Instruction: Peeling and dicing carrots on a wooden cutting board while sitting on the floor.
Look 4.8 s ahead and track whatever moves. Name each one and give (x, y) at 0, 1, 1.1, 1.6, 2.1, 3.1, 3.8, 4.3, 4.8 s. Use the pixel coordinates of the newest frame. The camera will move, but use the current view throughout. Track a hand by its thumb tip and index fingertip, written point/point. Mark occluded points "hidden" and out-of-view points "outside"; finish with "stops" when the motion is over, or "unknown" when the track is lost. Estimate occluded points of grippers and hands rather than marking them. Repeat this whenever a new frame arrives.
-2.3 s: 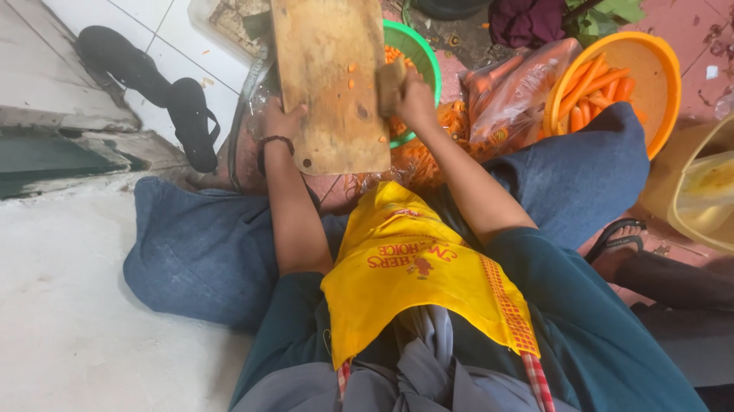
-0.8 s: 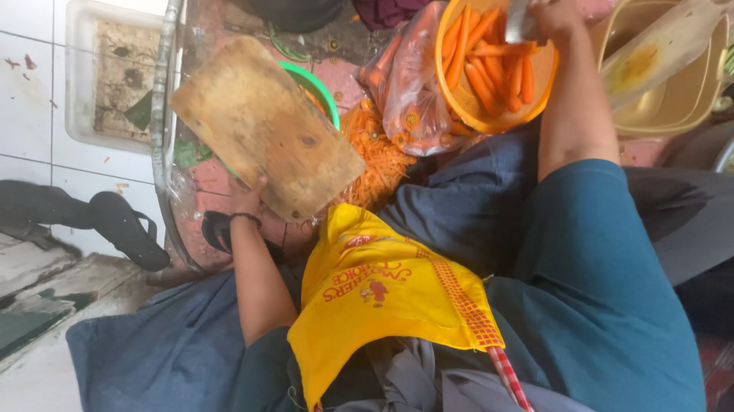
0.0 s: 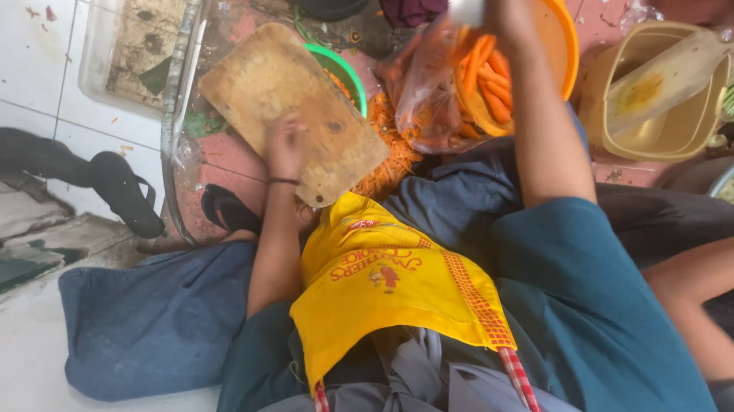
crinkle cutter with wooden handle: (468, 11) (326, 112) (325, 115) (386, 76) (319, 123) (313, 126) (321, 126) (316, 134) (318, 132)
left hand: (303, 128)/(296, 116) (326, 137)/(322, 120) (327, 137)/(323, 120) (318, 131)/(305, 112) (317, 147)/(313, 128) (319, 137)/(311, 128) (320, 136)/(310, 128) (312, 140)/(308, 132) (311, 141)/(307, 135)
right hand: outside (334, 120)/(332, 108) (334, 121)/(331, 110) (377, 77)/(389, 72) (331, 130)/(327, 115) (317, 128)/(323, 121) (325, 133)/(326, 120) stops

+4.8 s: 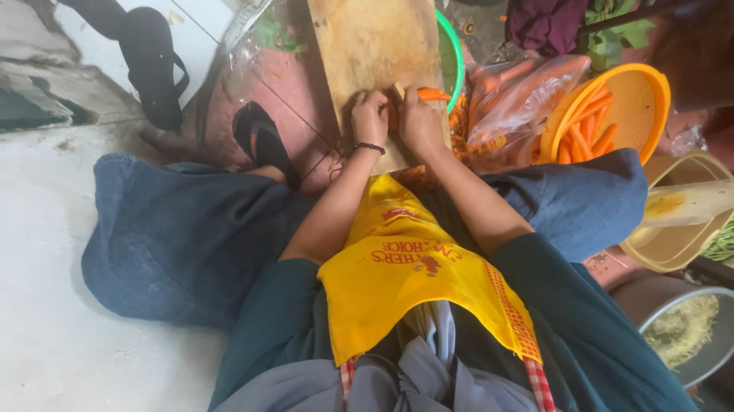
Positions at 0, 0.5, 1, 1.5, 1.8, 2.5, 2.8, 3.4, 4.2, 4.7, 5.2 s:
crinkle cutter with wooden handle: (398, 102) (397, 101) (419, 99) (394, 102) (394, 102) (394, 103) (390, 104) (430, 102) (441, 84) (439, 81) (401, 103)
peeled carrot: (390, 108) (387, 107) (381, 112) (382, 112) (383, 112) (386, 111) (383, 112) (407, 103) (402, 85) (408, 86) (371, 92)
left hand: (383, 107)/(384, 100) (385, 107)/(382, 101) (375, 119)/(381, 105) (383, 121)/(385, 104) (381, 118)/(386, 105) (382, 112)/(385, 108) (381, 110)/(384, 107) (408, 116)/(404, 89) (405, 92)/(395, 70) (415, 91)/(400, 73) (370, 86)/(359, 76)
right hand: (401, 107)/(409, 99) (398, 104)/(411, 95) (420, 103)/(432, 88) (403, 114)/(407, 100) (404, 117)/(407, 102) (396, 108)/(406, 96) (394, 109)/(403, 100) (432, 98)/(446, 84) (441, 93)/(457, 78) (439, 90)/(455, 76) (399, 110)/(407, 96)

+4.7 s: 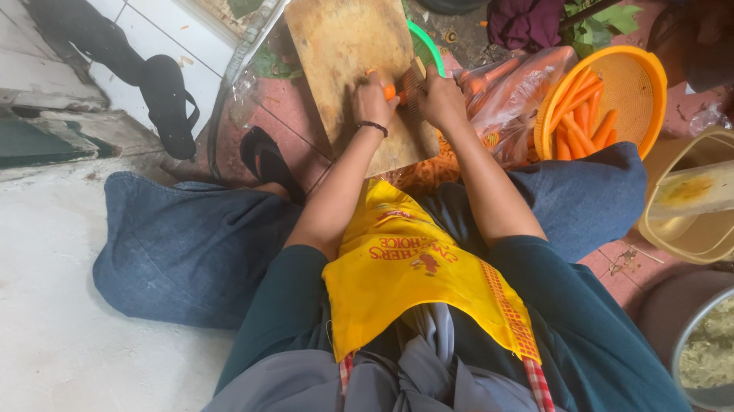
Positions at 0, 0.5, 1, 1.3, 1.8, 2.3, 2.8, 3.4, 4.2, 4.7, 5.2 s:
crinkle cutter with wooden handle: (414, 82) (383, 109) (376, 96) (376, 102) (374, 103) (415, 86) (389, 115) (374, 104) (380, 101) (369, 110) (369, 116)
peeled carrot: (389, 93) (354, 102) (374, 114) (370, 113) (375, 115) (381, 117) (370, 126) (369, 117) (370, 120) (366, 121) (381, 113)
left hand: (397, 97)/(379, 82) (353, 97)/(342, 89) (371, 115)/(368, 106) (371, 112)/(369, 104) (370, 112)/(368, 108) (367, 117)/(381, 105) (368, 133)/(366, 114) (367, 129)/(368, 115) (366, 125)/(368, 112) (361, 121)/(364, 111) (361, 125)/(364, 119)
right hand: (415, 91)/(429, 76) (381, 115)/(388, 102) (383, 105)/(388, 95) (379, 110)/(384, 97) (378, 114)/(383, 99) (414, 87)/(426, 70) (398, 117)/(400, 106) (386, 120)/(387, 107) (386, 115)/(388, 102) (374, 118)/(380, 105) (376, 122)/(381, 108)

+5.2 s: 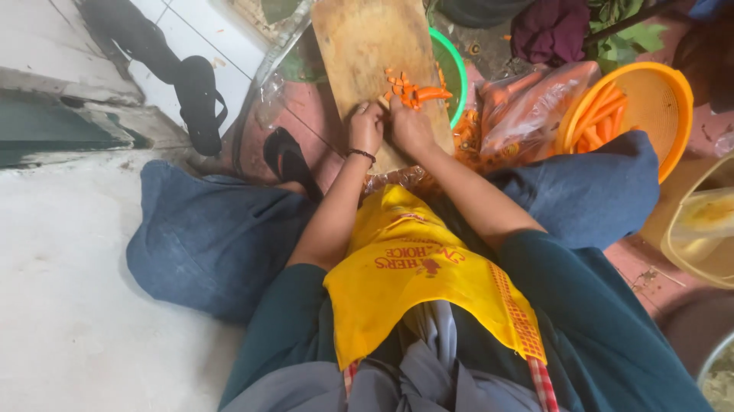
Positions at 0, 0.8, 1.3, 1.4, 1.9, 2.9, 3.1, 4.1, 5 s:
crinkle cutter with wooden handle: (385, 108) (446, 89) (382, 115) (399, 101) (395, 96) (390, 93) (381, 92) (410, 85) (384, 93)
peeled carrot: (397, 105) (424, 93) (351, 105) (366, 120) (387, 112) (379, 103) (380, 104) (380, 109) (374, 108)
bunch of diced carrot pieces: (401, 88) (403, 88) (405, 88) (405, 79) (396, 73) stops
left hand: (377, 117)/(379, 110) (418, 101)/(423, 84) (344, 93)/(334, 80) (362, 110)/(353, 100) (384, 99)/(379, 90) (375, 101)/(373, 93) (372, 99)/(372, 93) (369, 110)/(373, 100) (371, 113)/(376, 100)
right hand: (392, 114)/(397, 100) (448, 91)/(461, 74) (388, 123)/(395, 116) (399, 113)/(406, 107) (394, 99)/(406, 95) (391, 95)/(404, 89) (389, 100)/(393, 89) (413, 92)/(424, 84) (389, 103)/(395, 96)

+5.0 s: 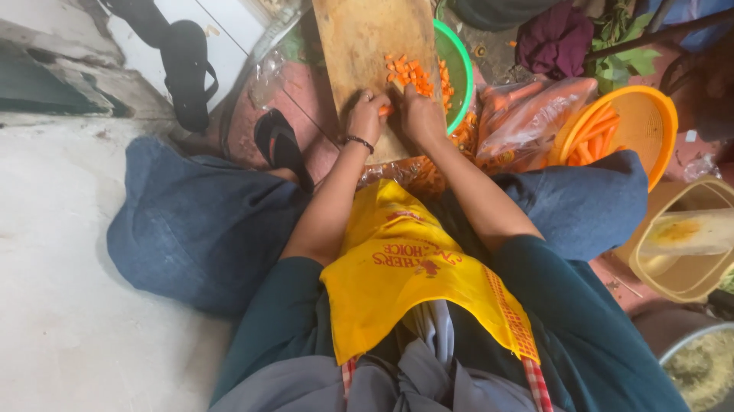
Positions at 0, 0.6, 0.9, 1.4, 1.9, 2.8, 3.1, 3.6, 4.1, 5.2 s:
wooden cutting board: (378, 63) (378, 63) (378, 63) (378, 63) (381, 64) (402, 58) (407, 49) (368, 49) (397, 71) (397, 71)
crinkle cutter with wooden handle: (397, 95) (394, 97) (394, 98) (443, 85) (439, 79) (449, 71) (418, 81) (478, 53) (431, 85) (419, 94)
short carrot piece: hidden hidden hidden hidden (335, 68) hidden hidden (302, 72) (383, 78) (404, 104)
left hand: (381, 115)/(387, 102) (383, 111)/(384, 106) (382, 108)/(382, 104) (406, 87)/(397, 74) (341, 71)/(341, 65) (392, 68)/(369, 60) (394, 61)/(372, 52) (334, 79)/(314, 79) (383, 79)/(381, 74) (400, 101)/(400, 90)
right hand: (401, 106)/(407, 99) (399, 111)/(405, 103) (399, 109)/(405, 103) (444, 86)/(459, 75) (444, 89)/(452, 75) (460, 73)/(462, 62) (423, 79)/(420, 70) (485, 52)/(488, 54) (436, 88)/(446, 80) (422, 93)/(432, 91)

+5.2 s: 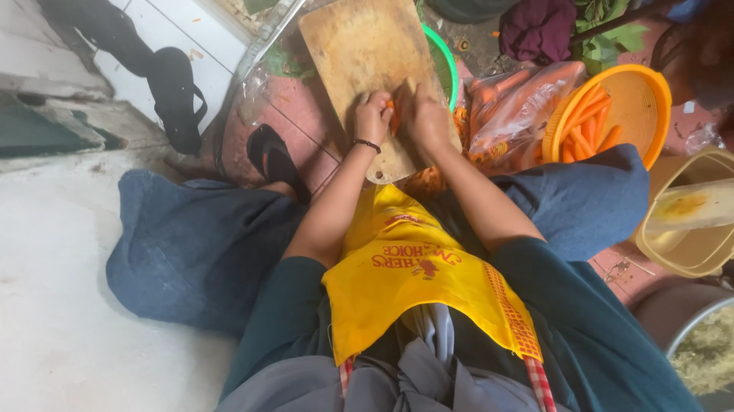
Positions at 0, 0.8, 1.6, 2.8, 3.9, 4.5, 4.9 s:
wooden cutting board: (377, 84) (377, 84) (377, 84) (383, 86) (386, 84) (390, 91) (388, 90)
crinkle cutter with wooden handle: (405, 101) (406, 102) (399, 105) (417, 98) (624, 119) (577, 133) (579, 134)
left hand: (387, 108)/(386, 97) (389, 120)/(395, 106) (389, 116)/(391, 111) (358, 113)/(344, 107) (346, 114)/(334, 103) (351, 123)/(345, 122) (348, 119)/(335, 116)
right hand: (407, 100)/(418, 96) (412, 109)/(417, 101) (404, 113)/(410, 103) (416, 105)/(427, 93) (637, 97)/(633, 107) (576, 132)/(575, 126) (577, 130)/(578, 128)

